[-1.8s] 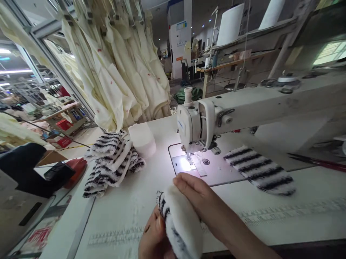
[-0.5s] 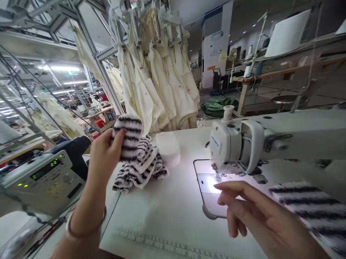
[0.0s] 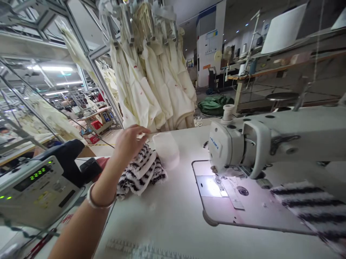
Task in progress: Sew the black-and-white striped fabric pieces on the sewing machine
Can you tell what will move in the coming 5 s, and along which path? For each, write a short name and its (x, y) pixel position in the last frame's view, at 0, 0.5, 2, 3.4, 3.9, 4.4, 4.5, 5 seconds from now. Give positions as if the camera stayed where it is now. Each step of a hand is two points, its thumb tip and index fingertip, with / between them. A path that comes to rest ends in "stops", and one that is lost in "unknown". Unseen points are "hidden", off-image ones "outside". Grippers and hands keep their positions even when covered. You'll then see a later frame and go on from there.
black-and-white striped fabric piece: (314, 212) outside (268, 251) (221, 236) (227, 235) (233, 221) (230, 216) (227, 207)
left hand: (148, 140)/(149, 137) (176, 144)/(171, 146) (256, 222)/(253, 212) (203, 203)/(198, 206) (205, 202)/(200, 205) (217, 215)/(228, 200) (213, 207)/(226, 194) (212, 199)/(225, 188)

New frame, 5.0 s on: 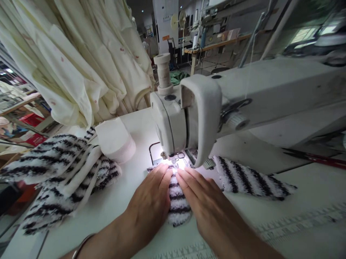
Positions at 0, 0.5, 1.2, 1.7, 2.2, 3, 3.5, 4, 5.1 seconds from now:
black-and-white striped fabric piece: (176, 196) (173, 195) (173, 189) (164, 167) (171, 173) (170, 177) (172, 184) (170, 175) (164, 163)
left hand: (164, 188)/(175, 172) (163, 208)/(166, 213) (167, 209)/(181, 211) (162, 182)/(176, 181) (168, 179)/(174, 174) (165, 183)/(175, 178) (167, 191)/(177, 187) (180, 199)/(183, 197) (179, 190)/(186, 186)
right hand: (202, 195)/(177, 177) (197, 196)/(184, 203) (206, 241)/(182, 214) (199, 201)/(176, 185) (198, 179)/(183, 177) (197, 195)/(176, 180) (196, 187)/(178, 182) (243, 217)/(204, 191) (203, 194)/(181, 178)

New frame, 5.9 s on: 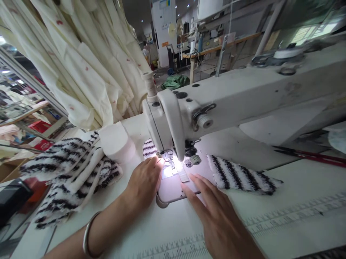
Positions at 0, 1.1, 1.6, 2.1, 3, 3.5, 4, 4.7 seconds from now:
black-and-white striped fabric piece: (152, 152) (116, 249) outside outside (33, 244) (51, 157) stops
black-and-white striped fabric piece: (242, 177) (242, 177) (242, 177) (242, 177) (242, 177) (242, 177) (241, 174) (225, 213)
white lining piece: hidden hidden hidden hidden hidden hidden (111, 140) (179, 246)
left hand: (160, 168)/(166, 164) (113, 244)/(102, 208) outside/(143, 243) outside/(153, 243) (35, 216)/(58, 201) (56, 138)/(58, 130) (103, 126)/(103, 131) (214, 226)/(210, 196)

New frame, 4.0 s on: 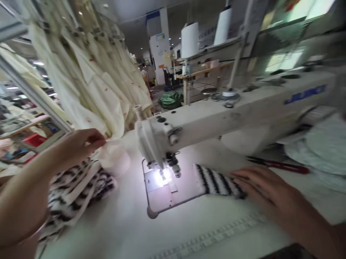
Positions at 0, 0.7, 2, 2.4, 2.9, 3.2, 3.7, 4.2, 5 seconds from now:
black-and-white striped fabric piece: (221, 183) (200, 222) (159, 217) (160, 214) (160, 202) (159, 200) (156, 201) (157, 196) (151, 176)
white lining piece: (111, 153) (161, 240) hidden hidden hidden hidden hidden hidden hidden
left hand: (105, 142)/(104, 145) (184, 218)/(190, 199) (150, 194)/(147, 198) (149, 189)/(146, 182) (150, 201)/(161, 182) (152, 197)/(162, 180) (150, 211)/(153, 216) (155, 216)/(165, 215) (152, 187)/(162, 183)
right hand: (237, 179)/(235, 176) (203, 197)/(202, 206) (178, 216)/(164, 199) (177, 214)/(168, 195) (178, 200)/(162, 186) (179, 201)/(162, 187) (179, 203)/(167, 209) (177, 244)/(164, 222) (177, 197)/(162, 187)

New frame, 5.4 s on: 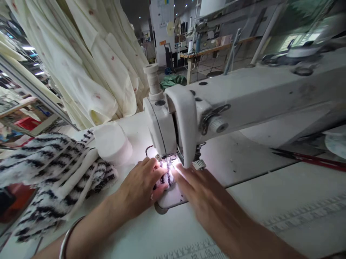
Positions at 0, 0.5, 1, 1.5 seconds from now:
black-and-white striped fabric piece: (165, 176) (163, 177) (162, 185) (167, 182)
left hand: (165, 183)/(168, 173) (157, 183)/(168, 179) (155, 192)/(168, 192) (174, 199)/(179, 192)
right hand: (192, 190)/(172, 176) (192, 194)/(170, 180) (187, 201)/(168, 184) (220, 200)/(185, 179)

